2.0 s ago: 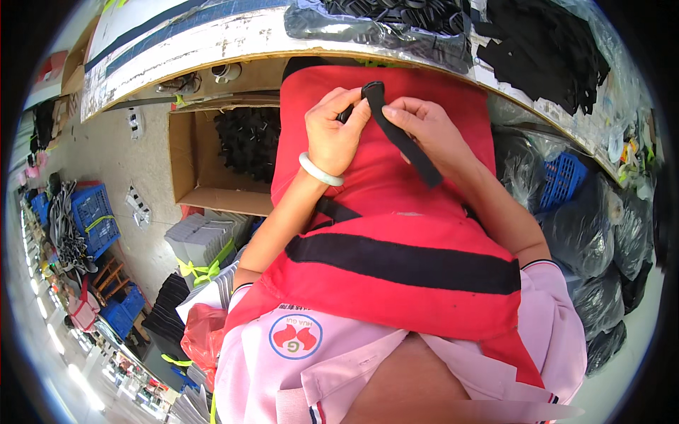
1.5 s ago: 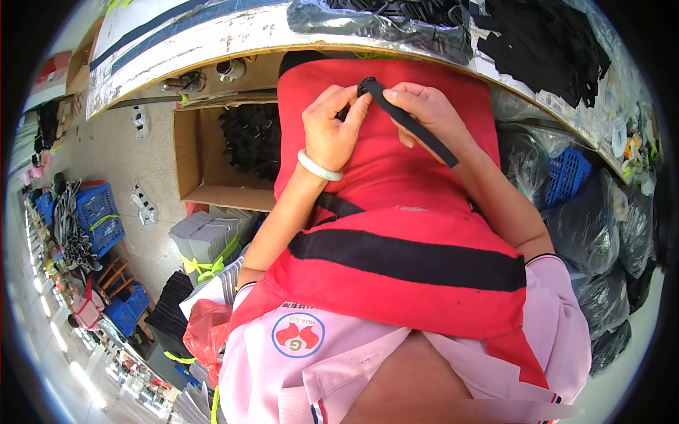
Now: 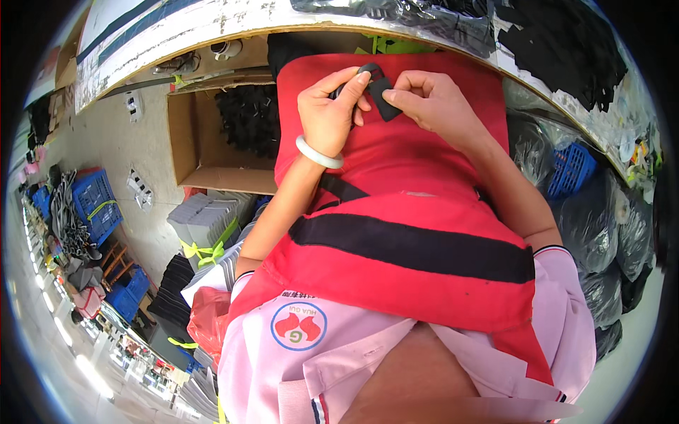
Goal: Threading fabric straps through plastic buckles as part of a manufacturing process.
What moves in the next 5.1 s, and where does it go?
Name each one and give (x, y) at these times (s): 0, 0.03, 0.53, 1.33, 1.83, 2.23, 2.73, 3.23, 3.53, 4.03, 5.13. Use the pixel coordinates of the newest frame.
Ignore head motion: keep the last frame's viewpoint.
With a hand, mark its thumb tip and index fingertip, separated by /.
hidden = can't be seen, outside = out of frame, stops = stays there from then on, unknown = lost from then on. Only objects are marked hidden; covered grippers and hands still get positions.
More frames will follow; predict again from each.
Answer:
black fabric strap: (385, 101) (385, 101) (388, 101) (376, 123) (296, 132) hidden hidden hidden hidden hidden hidden
black plastic buckle: (370, 73) (371, 73) (376, 79) (380, 116) (290, 143) hidden hidden hidden hidden hidden hidden
black fabric strap: hidden hidden hidden hidden hidden hidden hidden (516, 44) (499, 37) (475, 80) (429, 36)
black plastic buckle: hidden hidden hidden hidden hidden hidden (391, 103) (351, 85) (404, 101) (406, 44) (408, 53)
left hand: (365, 76)/(367, 71) (366, 77)/(368, 71) (369, 83)/(370, 70) (368, 119)/(374, 111) (273, 143)/(272, 127) (292, 124)/(304, 99) (373, 120)/(380, 94) (346, 77)/(357, 74) (397, 89)/(408, 91) (405, 49)/(413, 58) (396, 42)/(404, 50)
right hand: (391, 96)/(402, 111) (390, 96)/(401, 110) (390, 88)/(405, 104) (388, 95)/(385, 98) (340, 105)/(336, 89) (324, 150)/(314, 137) (403, 101)/(401, 119) (518, 60)/(520, 55) (507, 46)/(509, 40) (466, 42)/(459, 58) (447, 53)/(449, 62)

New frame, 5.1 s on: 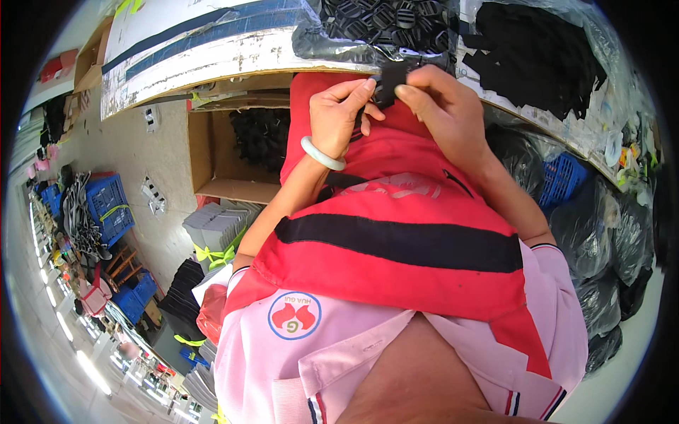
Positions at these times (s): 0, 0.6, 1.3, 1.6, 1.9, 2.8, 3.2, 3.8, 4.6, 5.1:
black fabric strap: (394, 78) (387, 113) (381, 105) (275, 149) hidden hidden hidden hidden hidden hidden
black plastic buckle: (381, 91) (377, 92) (373, 123) (264, 145) hidden hidden hidden hidden hidden hidden
black fabric strap: hidden hidden hidden hidden (474, 65) (410, 121) (415, 126) (408, 121) (373, 97) (378, 111)
black plastic buckle: hidden hidden hidden hidden (289, 135) (360, 114) (356, 92) (365, 87) (364, 94) (366, 94)
left hand: (370, 84)/(379, 88) (372, 101)/(375, 91) (358, 127)/(368, 121) (256, 143)/(261, 136) (284, 126)/(289, 113) (375, 116)/(379, 106) (349, 94)/(360, 85) (363, 100)/(370, 92) (356, 94)/(366, 94) (362, 97)/(366, 91)
right hand: (402, 93)/(406, 99) (392, 94)/(397, 110) (389, 93)/(391, 87) (446, 74)/(446, 66) (480, 69)/(484, 63) (381, 106)/(382, 103) (381, 95)/(381, 103) (379, 95)/(382, 111) (382, 92)/(376, 89) (384, 101)/(384, 103)

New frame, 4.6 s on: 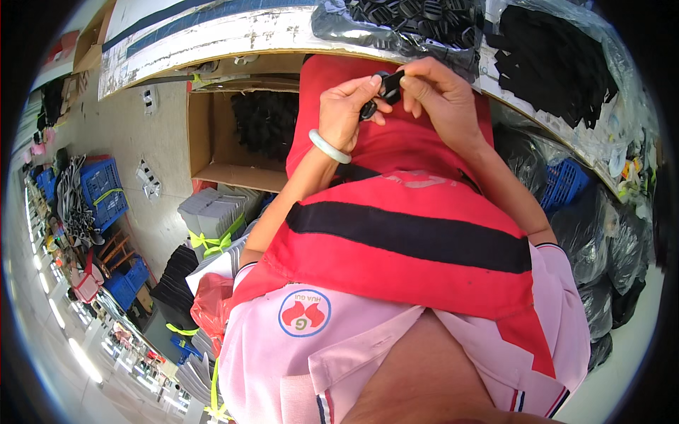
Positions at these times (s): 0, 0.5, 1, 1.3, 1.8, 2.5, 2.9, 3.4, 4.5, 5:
black fabric strap: (394, 85) (397, 100) (395, 109) (394, 98) (379, 99) hidden hidden hidden hidden hidden
black plastic buckle: (383, 82) (386, 81) (400, 105) (396, 112) (378, 120) hidden hidden hidden hidden hidden
black fabric strap: hidden hidden hidden hidden hidden (501, 42) (414, 111) (420, 116) (383, 98) (391, 108)
black plastic buckle: hidden hidden hidden hidden hidden (332, 93) (364, 80) (361, 78) (372, 88) (377, 88)
left hand: (376, 81)/(384, 82) (382, 84)/(386, 78) (387, 109)/(395, 100) (386, 114)/(394, 105) (364, 127)/(374, 122) (342, 96)/(352, 84) (358, 80)/(380, 92) (362, 86)/(376, 89) (362, 90)/(375, 92) (370, 89)/(376, 84)
right hand: (405, 80)/(399, 76) (405, 90)/(404, 92) (404, 90)/(396, 95) (404, 85)/(397, 84) (388, 89)/(388, 84) (521, 49)/(523, 44) (399, 85)/(392, 85) (392, 81)/(387, 92) (385, 93)/(380, 89) (391, 96)/(396, 104)

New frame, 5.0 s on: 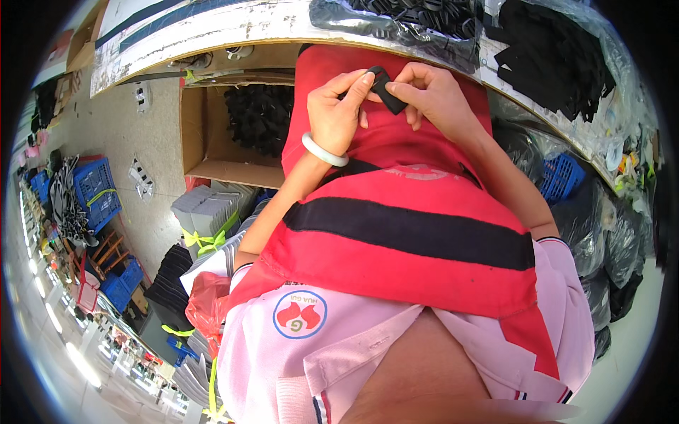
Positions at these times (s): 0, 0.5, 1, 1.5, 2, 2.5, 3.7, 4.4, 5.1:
black plastic buckle: (377, 77) (384, 95) (386, 104) hidden hidden hidden hidden hidden hidden
black fabric strap: hidden hidden hidden (500, 36) (500, 33) (493, 40) (416, 107) (401, 113) (388, 96)
black plastic buckle: hidden hidden hidden (237, 144) (337, 94) (354, 101) (376, 74) (384, 85) (379, 78)
left hand: (369, 79)/(375, 74) (374, 98)/(379, 86) (373, 110)/(381, 103) (235, 134)/(235, 122) (340, 96)/(346, 77) (357, 105)/(357, 89) (374, 86)/(376, 75) (368, 81)/(377, 82) (374, 89)/(374, 77)
right hand: (391, 85)/(396, 94) (393, 84)/(385, 89) (393, 79)/(394, 71) (510, 38)/(517, 32) (516, 41)/(516, 40) (497, 53)/(503, 48) (397, 71)/(390, 81) (390, 78)/(383, 74) (389, 81)/(390, 88)

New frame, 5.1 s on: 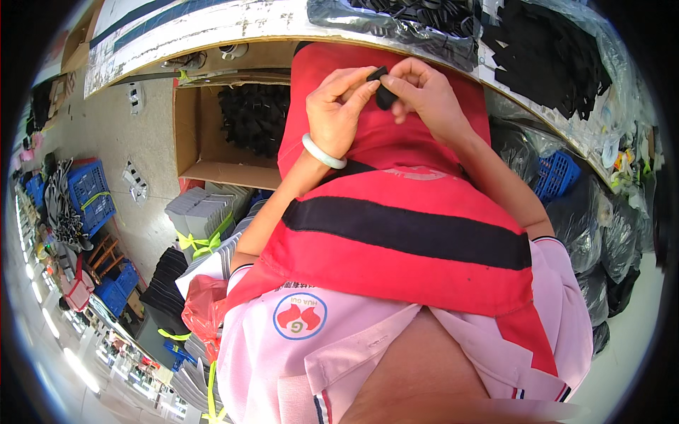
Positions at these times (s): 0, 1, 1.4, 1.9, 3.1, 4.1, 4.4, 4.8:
black fabric strap: (385, 93) (329, 120) hidden hidden hidden hidden hidden hidden
black plastic buckle: (377, 75) (324, 131) hidden hidden hidden hidden hidden hidden
black fabric strap: hidden hidden hidden hidden hidden (519, 28) (439, 112) (432, 107)
black plastic buckle: hidden hidden hidden hidden (426, 68) (401, 69) (404, 63) (403, 64)
handful of black plastic buckles: hidden hidden hidden outside (370, 83) (381, 102) (385, 99) (378, 83)
left hand: (371, 86)/(371, 74) (318, 136)/(322, 124) (355, 23)/(349, 4) outside (383, 54)/(395, 62) (398, 72)/(400, 78) (401, 70)/(403, 69) (399, 77)/(399, 68)
right hand: (386, 78)/(387, 85) (365, 99)/(366, 87) (364, 135)/(363, 126) (380, 131)/(379, 127) (439, 65)/(427, 59) (515, 29)/(518, 28) (423, 73)/(418, 81) (422, 63)/(411, 68)

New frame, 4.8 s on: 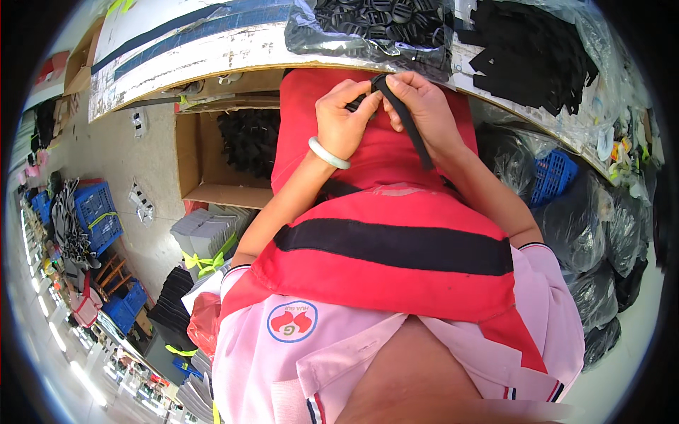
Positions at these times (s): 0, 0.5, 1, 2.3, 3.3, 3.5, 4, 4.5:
black fabric strap: (408, 122) (385, 92) (386, 96) (361, 109) hidden hidden hidden hidden
black plastic buckle: (379, 83) (374, 85) (367, 83) (364, 128) hidden hidden hidden hidden
handful of black plastic buckles: (356, 104) (357, 122) (359, 122) (344, 155) (340, 163) (335, 149) (341, 147) (350, 150)
black plastic buckle: hidden hidden hidden hidden (344, 131) (360, 119) (353, 126) (368, 127)
left hand: (376, 96)/(376, 87) (367, 90)/(376, 89) (368, 92)/(369, 91) (351, 134)/(357, 124) (350, 135)/(356, 109) (338, 121)/(353, 113) (350, 122)/(361, 120) (363, 123)/(370, 125)
right hand: (394, 81)/(386, 86) (391, 93)/(388, 82) (395, 89)/(394, 90) (369, 93)/(369, 88) (356, 130)/(355, 125) (368, 115)/(362, 112) (458, 93)/(459, 86) (480, 81)/(482, 70)

